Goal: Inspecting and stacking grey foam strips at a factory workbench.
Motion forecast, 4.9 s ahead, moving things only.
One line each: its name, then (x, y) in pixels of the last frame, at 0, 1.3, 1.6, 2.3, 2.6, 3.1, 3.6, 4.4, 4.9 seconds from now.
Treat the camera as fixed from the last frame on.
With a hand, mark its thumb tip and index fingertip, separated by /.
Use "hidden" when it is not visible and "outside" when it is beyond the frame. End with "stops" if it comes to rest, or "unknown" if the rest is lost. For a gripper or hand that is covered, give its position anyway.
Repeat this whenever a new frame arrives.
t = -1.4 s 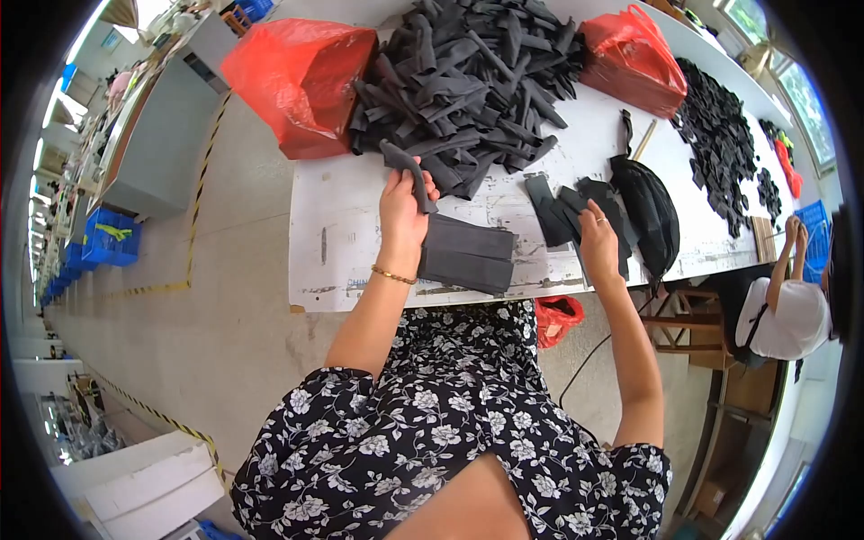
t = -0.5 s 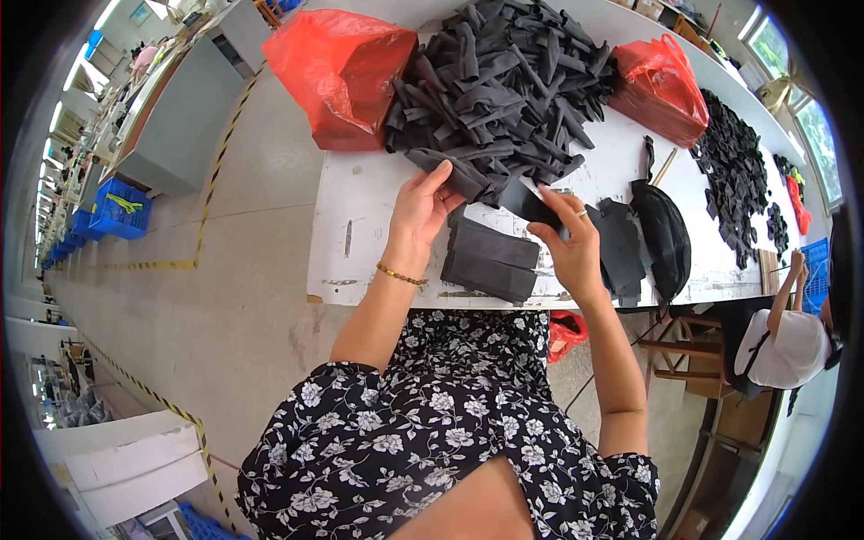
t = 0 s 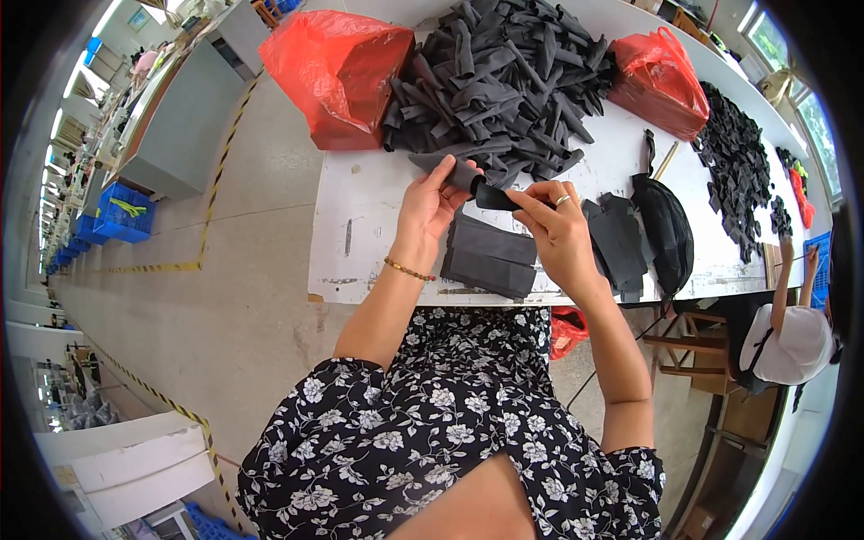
grey fabric sleeve: (450, 170) (447, 166) (456, 174) (460, 173) (461, 177) (471, 181) (484, 184) (500, 243) (500, 243)
left hand: (448, 157)/(457, 161) (482, 164)/(507, 163) (470, 154)/(498, 149) (476, 157)/(506, 156) (488, 166)/(518, 166) (435, 156)/(444, 149) (433, 168)/(440, 158) (454, 141)/(449, 141) (460, 163)/(460, 166)
right hand: (520, 217)/(513, 194) (512, 217)/(517, 204) (521, 215)/(528, 210) (529, 220)/(533, 216) (528, 219)/(530, 216) (533, 217)/(534, 205) (552, 188)/(554, 191) (570, 235)/(576, 234) (597, 252)/(605, 240)

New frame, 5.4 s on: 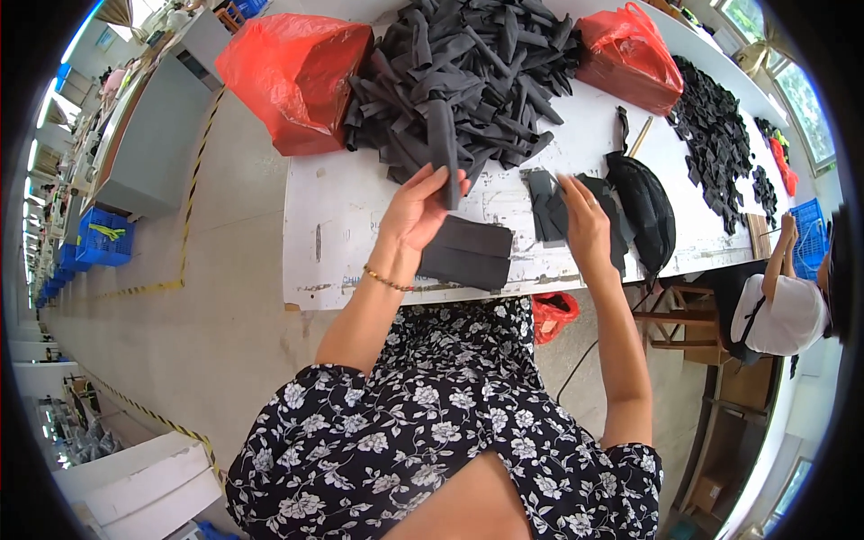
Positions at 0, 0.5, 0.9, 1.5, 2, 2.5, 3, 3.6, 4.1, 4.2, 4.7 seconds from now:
grey fabric sleeve: (443, 151) (423, 167) (434, 166) (412, 160) (385, 171) (416, 181) (415, 181) (415, 183) (408, 176) (409, 181) (439, 203)
dark flat insert strip: (562, 208) (498, 195) (487, 200) (490, 197) (476, 205) (493, 206) hidden hidden hidden hidden hidden
left hand: (439, 169)/(446, 162) (428, 161)/(444, 160) (445, 164)/(456, 159) (444, 167)/(448, 145) (428, 162)/(453, 164) (416, 153)/(442, 145) (438, 165)/(467, 158) (443, 166)/(467, 160) (417, 156)/(446, 143) (421, 163)/(452, 148) (395, 172)/(408, 166)
right hand: (565, 203)/(560, 180) (506, 219)/(513, 192) (505, 216)/(504, 194) (482, 211)/(491, 178) (493, 232)/(498, 207) (503, 226)/(505, 216) (489, 212)/(490, 207) (483, 209)/(486, 205) (480, 194)/(484, 203) (501, 190)/(499, 202) (507, 201)/(512, 207)

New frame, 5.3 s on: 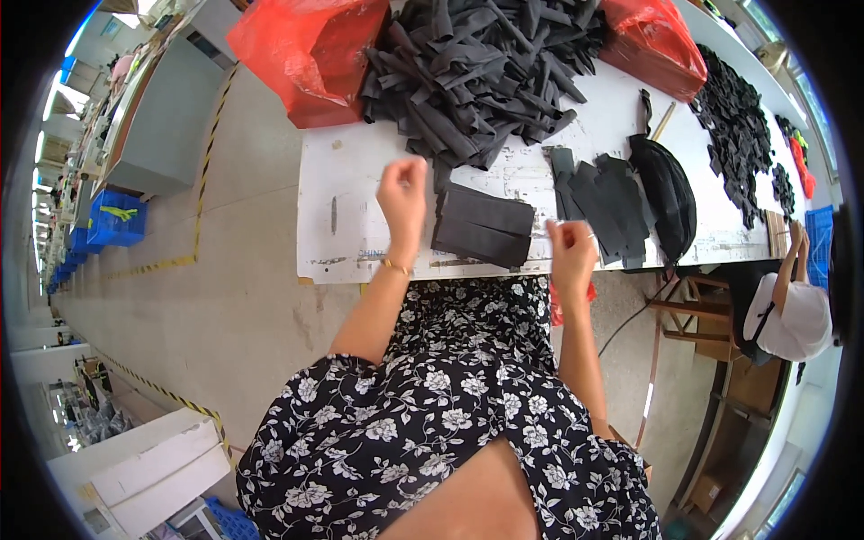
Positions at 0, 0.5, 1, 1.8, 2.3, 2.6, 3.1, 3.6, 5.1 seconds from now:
grey fabric sleeve: hidden (421, 137) (461, 154) (441, 146) (442, 147) (447, 149) (407, 148) (415, 141) (449, 152)
dark flat insert strip: hidden (577, 196) (523, 150) (525, 189) (520, 181) (515, 170) (509, 186) (500, 179) hidden
left hand: (425, 163)/(417, 164) (417, 135)/(420, 137) (453, 149)/(463, 148) (451, 143)/(458, 140) (450, 139)/(457, 137) (464, 145)/(467, 137) (480, 146)/(477, 126) (472, 142)/(497, 139) (410, 143)/(410, 135)
right hand: (547, 226)/(559, 235) (582, 220)/(589, 210) (537, 173)/(518, 143) (527, 203)/(549, 189) (524, 203)/(529, 170) (532, 182)/(535, 168) (498, 202)/(512, 160) (506, 201)/(507, 180) (521, 187)/(522, 178)

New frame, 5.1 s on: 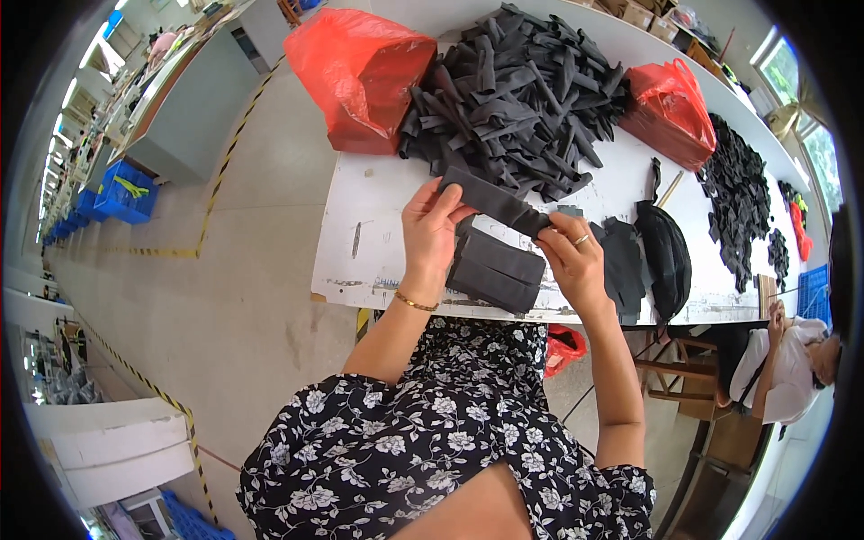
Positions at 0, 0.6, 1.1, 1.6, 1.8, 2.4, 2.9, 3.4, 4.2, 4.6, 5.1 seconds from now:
grey fabric sleeve: (494, 202) (521, 208) (514, 219) (518, 261) (515, 263) (515, 263) (515, 263) (515, 263) (515, 263) hidden hidden
grey fabric sleeve: hidden hidden hidden hidden (432, 158) (428, 180) (488, 190) (473, 190) (469, 183) (456, 180) (471, 191)
dark flat insert strip: hidden hidden hidden hidden hidden (591, 263) (518, 210) (547, 235) (542, 217) (534, 235) (525, 232)
left hand: (452, 187)/(452, 180) (461, 188)/(471, 178) (461, 187)/(470, 183) (448, 186)/(450, 192) (444, 156)/(437, 168) (425, 177)/(435, 176) (480, 178)/(516, 178) (479, 182)/(488, 178) (501, 191)/(507, 170) (511, 192)/(530, 191) (510, 196)/(531, 197)
right hand: (542, 242)/(545, 234) (548, 223)/(555, 225) (549, 219)/(548, 221) (542, 273)/(553, 266) (579, 265)/(593, 263) (594, 269)/(596, 268) (517, 235)/(528, 216) (547, 252)/(551, 225) (541, 239)/(553, 202) (536, 258)/(548, 234) (524, 249)/(533, 232)

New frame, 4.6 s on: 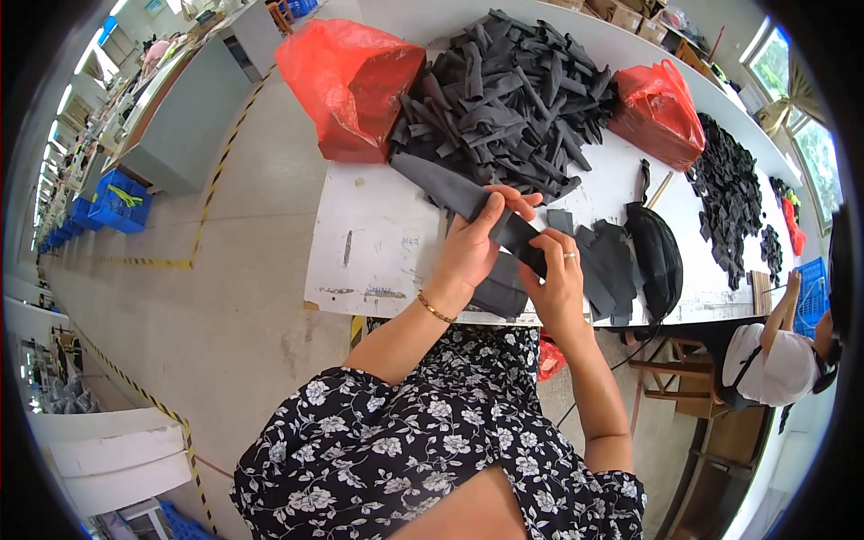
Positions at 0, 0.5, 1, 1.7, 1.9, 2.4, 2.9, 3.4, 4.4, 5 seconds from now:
grey fabric sleeve: (443, 186) (457, 197) (470, 199) (466, 204) (467, 204) (461, 202) (472, 217) (493, 237) (497, 265) (497, 265)
grey fabric sleeve: hidden hidden hidden hidden hidden hidden hidden (457, 181) (431, 181) (435, 196)
dark flat insert strip: hidden hidden hidden hidden hidden hidden hidden hidden (574, 257) (538, 245)
left hand: (496, 196)/(515, 195) (496, 201)/(517, 201) (479, 183)/(502, 180) (476, 185)/(499, 185) (477, 189)/(500, 187) (457, 180)/(483, 169) (432, 184)/(443, 180) (466, 203)/(474, 203) (422, 185)/(423, 185) (430, 200)/(433, 194)
right hand: (523, 261)/(535, 237) (511, 252)/(519, 235) (523, 242)/(527, 236) (520, 243)/(524, 236) (517, 242)/(522, 233) (518, 220)/(515, 220) (509, 239)/(516, 225) (531, 244)/(531, 243) (579, 282)/(580, 280) (533, 261)/(545, 251)

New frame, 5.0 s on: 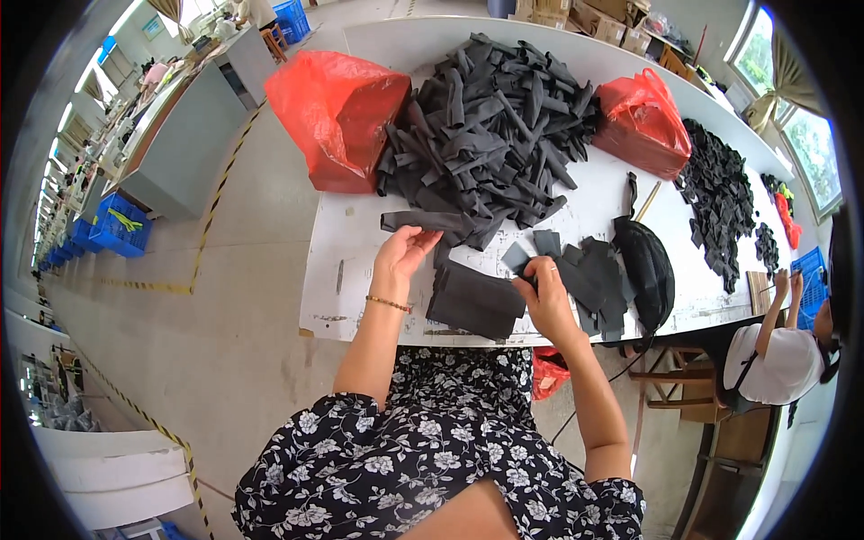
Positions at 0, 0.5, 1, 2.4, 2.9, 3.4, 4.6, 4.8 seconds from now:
grey fabric sleeve: (423, 221) (426, 217) (447, 219) (455, 215) (415, 211) (417, 212) (443, 233) (443, 235)
dark flat insert strip: (522, 265) (526, 265) (493, 254) (501, 242) (496, 260) (489, 256) hidden hidden
left hand: (418, 225)/(421, 219) (423, 205)/(428, 210) (453, 217)/(454, 219) (462, 219)/(467, 210) (463, 217)/(483, 209) (458, 219)/(479, 218) (448, 219)/(475, 212) (444, 216)/(474, 208)
right hand: (519, 281)/(530, 270) (512, 285)/(519, 245) (493, 272)/(495, 242) (521, 261)/(511, 236) (506, 283)/(515, 254) (498, 281)/(502, 267) (498, 265)/(500, 260) (487, 253)/(495, 254)

